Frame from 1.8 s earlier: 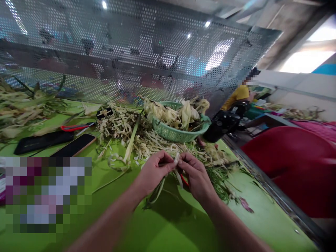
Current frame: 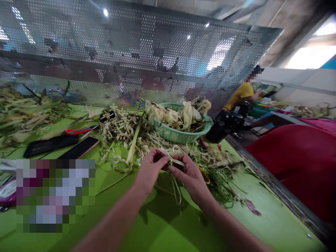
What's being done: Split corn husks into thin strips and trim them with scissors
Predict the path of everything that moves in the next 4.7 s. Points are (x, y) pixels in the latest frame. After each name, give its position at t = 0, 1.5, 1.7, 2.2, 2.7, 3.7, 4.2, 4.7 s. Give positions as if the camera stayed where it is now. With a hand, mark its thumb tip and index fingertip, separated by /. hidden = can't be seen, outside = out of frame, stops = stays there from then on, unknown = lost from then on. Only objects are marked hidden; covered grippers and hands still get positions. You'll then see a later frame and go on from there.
long folded green corn husk strip: (171, 161) (169, 162) (169, 161) (155, 152) (150, 149) (168, 169) (170, 162) (160, 160)
left hand: (170, 156)/(166, 158) (171, 158)/(165, 159) (169, 156)/(165, 157) (155, 145)/(152, 145) (152, 142)/(149, 143) (172, 164)/(172, 164) (172, 165)/(173, 164) (166, 152)/(162, 153)
right hand: (171, 166)/(174, 162) (169, 167)/(172, 169) (170, 167)/(173, 168) (166, 171)/(168, 176) (172, 164)/(172, 167) (173, 157)/(174, 158) (175, 158)/(176, 156) unknown

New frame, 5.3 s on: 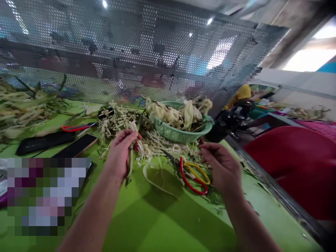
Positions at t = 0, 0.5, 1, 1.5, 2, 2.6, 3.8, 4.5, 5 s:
long folded green corn husk strip: (132, 146) (123, 149) (114, 145) (133, 150) (153, 179) (172, 186) stops
pale tapered corn husk piece: (150, 176) (150, 176) (144, 174) (167, 152) (186, 144) (167, 151) (186, 149) (173, 152) (172, 150)
left hand: (138, 133)/(134, 134) (128, 129)/(124, 130) (120, 125)/(116, 128) (147, 145)/(146, 146) (168, 160)/(169, 154) (167, 150)/(164, 151) (163, 148)/(163, 144) (174, 157)/(172, 155) (172, 154)/(168, 156)
right hand: (201, 151)/(201, 148) (200, 149)/(200, 145) (155, 183)/(154, 182) (181, 155)/(182, 156) (191, 152)/(192, 153) (172, 168)/(174, 171) (196, 152)/(196, 150) (173, 166)/(170, 165) (170, 161)/(172, 162)

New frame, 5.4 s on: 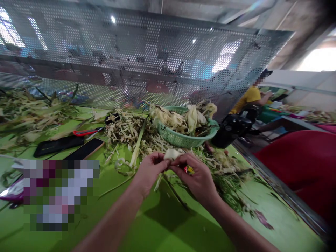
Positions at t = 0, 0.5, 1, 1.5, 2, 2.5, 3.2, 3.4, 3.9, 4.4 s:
pale tapered corn husk piece: (172, 154) (172, 157) (174, 158) (174, 159) (178, 157) (173, 154) (177, 155) (178, 154) (181, 158) (167, 163)
left hand: (176, 160)/(172, 160) (175, 163)/(173, 161) (177, 164)/(175, 161) (174, 164)/(174, 162) (178, 166)/(177, 166) (174, 165)/(170, 166) (175, 164)/(174, 168) (173, 165)/(173, 168) (176, 167)/(174, 168) (174, 164)/(173, 166)

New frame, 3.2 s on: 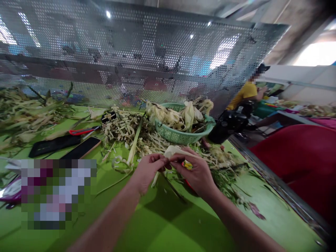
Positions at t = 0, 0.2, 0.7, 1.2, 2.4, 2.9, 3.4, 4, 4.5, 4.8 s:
pale tapered corn husk piece: (173, 151) (173, 151) (176, 154) (163, 159) (173, 162) (161, 160) (171, 154) (169, 158) (169, 155) (174, 159)

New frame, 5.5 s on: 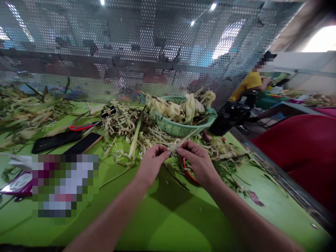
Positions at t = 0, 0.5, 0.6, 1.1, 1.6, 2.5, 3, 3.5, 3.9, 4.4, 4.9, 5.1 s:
long folded green corn husk strip: (175, 178) (175, 178) (175, 178) (175, 178) (175, 178) (175, 178) (175, 178) (175, 178) (175, 178) (168, 166) (169, 147) (169, 148)
pale tapered corn husk piece: (177, 146) (168, 139) (166, 139) (162, 136) (160, 135) hidden hidden hidden hidden hidden hidden hidden
red and yellow handled scissors: (187, 168) (189, 164) (188, 164) (204, 159) (193, 162) (187, 161) (191, 158) (213, 161) stops
left hand: (172, 152)/(169, 153) (163, 147)/(162, 147) (162, 145)/(161, 146) (159, 143)/(158, 144) (157, 142)/(157, 144) (163, 146)/(162, 148) (162, 144)/(161, 147) (163, 147)/(162, 148) (165, 148)/(163, 149) (155, 143)/(153, 145) (164, 146)/(164, 153) (169, 149)/(168, 149)
right hand: (179, 147)/(178, 150) (201, 173)/(194, 161) (202, 174)/(195, 161) (203, 164)/(197, 150) (199, 173)/(186, 152) (185, 168)/(176, 155) (188, 162)/(185, 152) (170, 147)/(167, 141) (167, 148)/(167, 148) (166, 159)/(166, 161) (177, 147)/(176, 147) (177, 150)/(174, 150)

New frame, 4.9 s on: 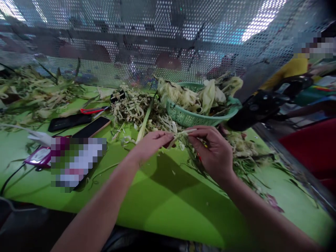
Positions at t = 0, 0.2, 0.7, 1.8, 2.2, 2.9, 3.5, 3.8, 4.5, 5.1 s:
long folded green corn husk strip: (181, 137) (182, 137) (176, 131) (185, 137) (179, 135) (183, 140) (175, 142) (178, 142) (182, 141) (178, 138)
left hand: (175, 135)/(175, 142) (181, 138)/(180, 139) (175, 134)/(171, 129) (182, 143)/(185, 136) (173, 134)/(174, 134) (179, 139)/(179, 137) (177, 136)/(174, 137) (182, 138)/(178, 138) (185, 141)/(182, 140) (183, 140)/(177, 136)
right hand: (191, 137)/(189, 137) (191, 141)/(187, 140) (188, 142)/(185, 142) (186, 141)/(185, 143) (188, 138)/(188, 141) (186, 139)/(188, 144) (182, 147)/(177, 143) (185, 145)/(180, 143) (189, 138)/(191, 141) (183, 141)/(185, 143)

